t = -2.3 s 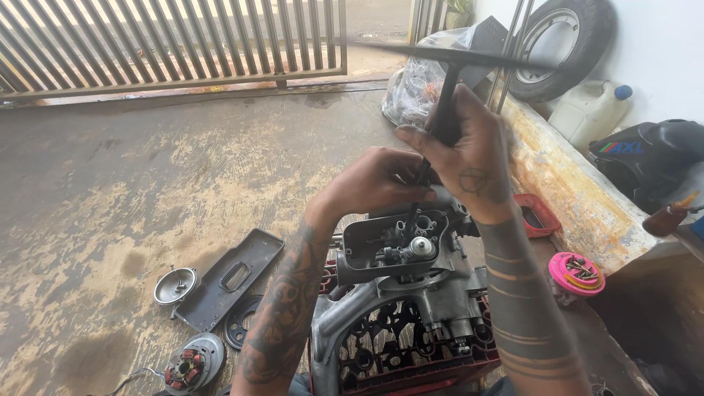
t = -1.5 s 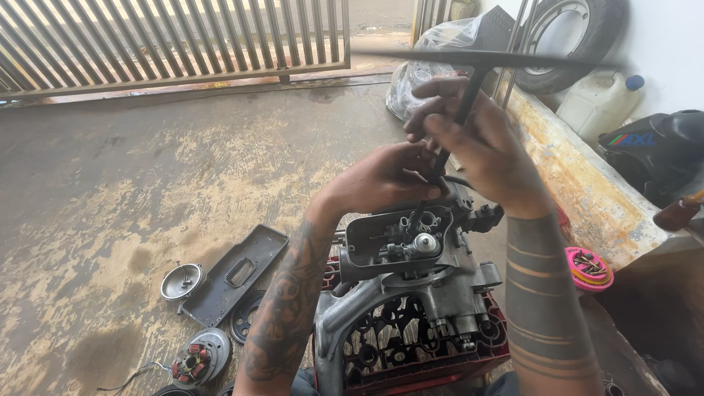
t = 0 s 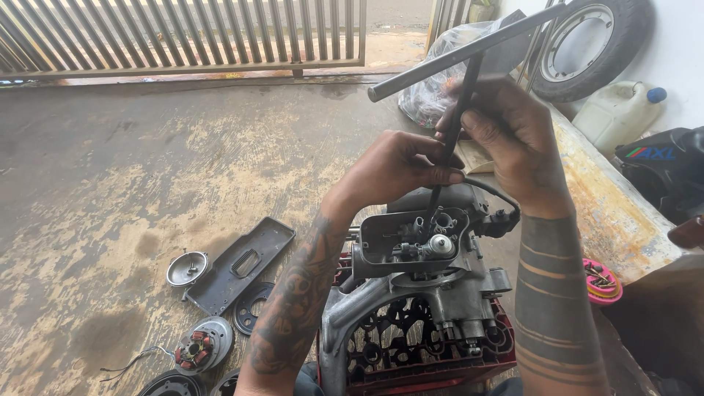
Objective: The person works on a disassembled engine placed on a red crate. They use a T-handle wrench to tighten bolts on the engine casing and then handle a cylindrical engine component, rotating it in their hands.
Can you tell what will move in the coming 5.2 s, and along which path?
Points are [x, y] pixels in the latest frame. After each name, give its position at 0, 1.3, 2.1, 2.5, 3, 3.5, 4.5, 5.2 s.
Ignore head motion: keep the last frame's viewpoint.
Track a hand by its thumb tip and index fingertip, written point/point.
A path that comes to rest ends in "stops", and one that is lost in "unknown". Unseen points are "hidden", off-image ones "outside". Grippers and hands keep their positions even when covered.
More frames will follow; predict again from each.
black T-handle wrench: [458, 116] [486, 117] [477, 114] [462, 114] [466, 107] [474, 128] [483, 118] [483, 114]
left hand: [460, 182]/[461, 172] [465, 186]/[481, 184] [456, 187]/[467, 178] [456, 180]/[463, 153] [451, 184]/[460, 165] [454, 188]/[466, 173] [450, 198]/[467, 180] [448, 198]/[469, 182]
right hand: [466, 115]/[456, 87] [520, 138]/[487, 49] [476, 79]/[439, 47] [462, 23]/[442, 19] [462, 145]/[452, 63] [436, 77]/[507, 71] unknown

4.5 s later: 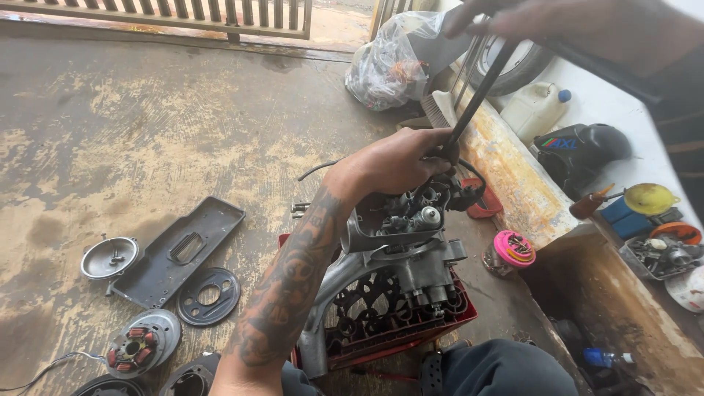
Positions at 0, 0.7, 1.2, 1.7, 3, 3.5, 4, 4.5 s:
black T-handle wrench: [482, 91] [483, 88] [495, 82] [495, 95] [490, 104] [492, 116] [483, 109] [465, 108]
left hand: [446, 167]/[458, 152] [445, 167]/[461, 153] [452, 167]/[452, 165] [453, 173]/[453, 171] [446, 176]/[455, 166] [449, 179]/[457, 177] [446, 177]/[463, 162] [441, 179]/[455, 163]

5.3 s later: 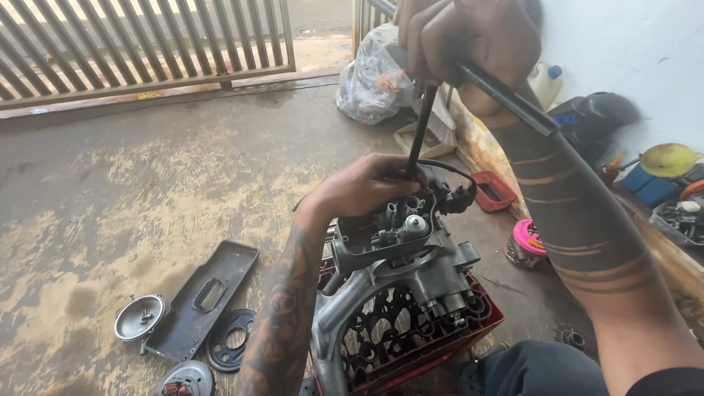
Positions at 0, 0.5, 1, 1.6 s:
black T-handle wrench: [425, 114] [421, 118] [422, 111] [421, 98]
right hand: [498, 28]/[453, 72] [550, 30]/[443, 85] [474, 39]/[440, 61] [476, 80]/[411, 59]

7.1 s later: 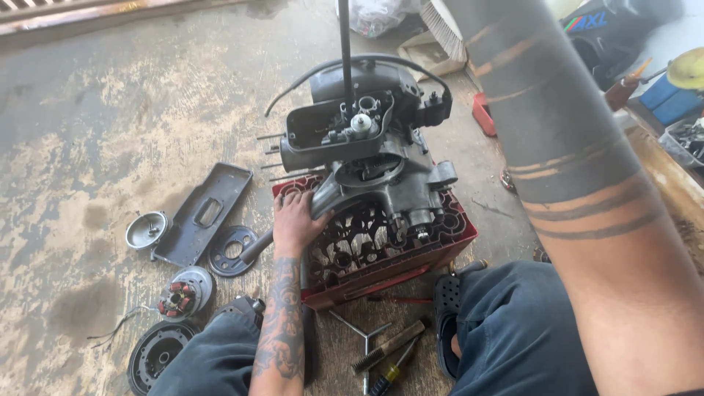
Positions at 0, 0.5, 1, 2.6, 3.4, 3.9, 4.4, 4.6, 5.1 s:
black T-handle wrench: hidden hidden [503, 150] [449, 258] [439, 325] [426, 331] [415, 337] [421, 341] [359, 342]
left hand: [332, 215]/[312, 195] [328, 218]/[310, 194] [256, 158]/[256, 163] [308, 164]/[272, 135] unknown

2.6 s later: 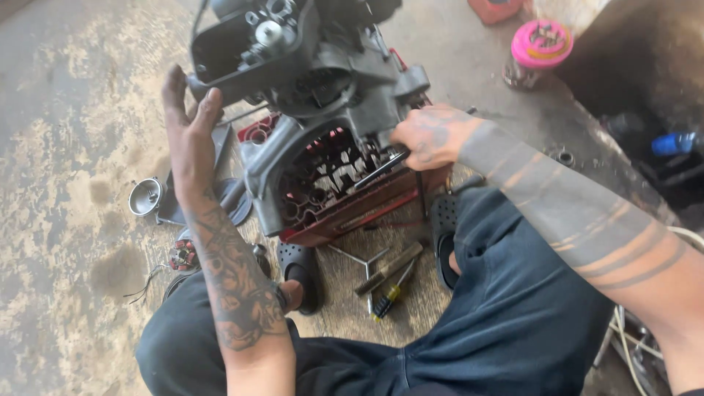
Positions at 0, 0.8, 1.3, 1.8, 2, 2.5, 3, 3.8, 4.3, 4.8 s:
black T-handle wrench: [409, 171] [417, 239] [401, 246] [392, 253] [402, 257] [348, 266] [353, 262] [328, 268] stops
right hand: [420, 154]/[416, 151] [409, 248]/[413, 254] [387, 256]/[392, 262] [383, 255]/[391, 263] [407, 255]/[391, 244] [310, 298]/[324, 294] [321, 293]/[313, 288] [255, 269]/[241, 260] [225, 61]/[210, 51] outside

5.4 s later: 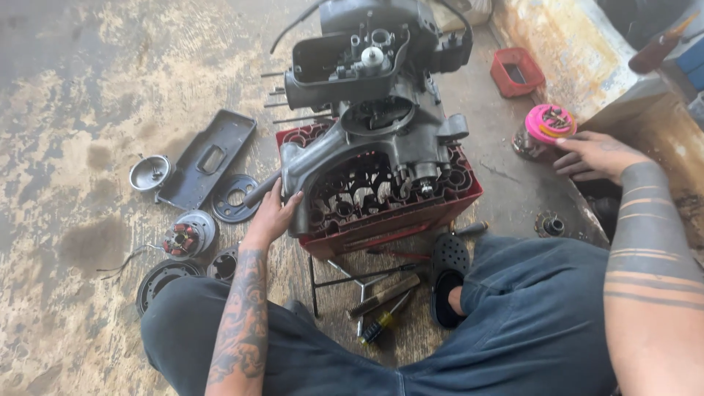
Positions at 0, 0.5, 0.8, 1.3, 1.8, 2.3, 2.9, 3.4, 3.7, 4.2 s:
left hand: [301, 191]/[280, 178] [295, 202]/[274, 190] [299, 206]/[278, 200] [294, 202]/[276, 198] [294, 201]/[284, 201] [295, 200]/[270, 186] [319, 172]/[301, 144] [341, 131]/[308, 110] stops
right hand: [556, 140]/[554, 144] [531, 133]/[530, 133] [520, 146]/[531, 142] [522, 140]/[520, 146] [515, 140]/[515, 146] [513, 140]/[513, 146] [499, 135]/[500, 140] [480, 128]/[480, 132] [486, 128]/[487, 130] [512, 131]/[492, 129]

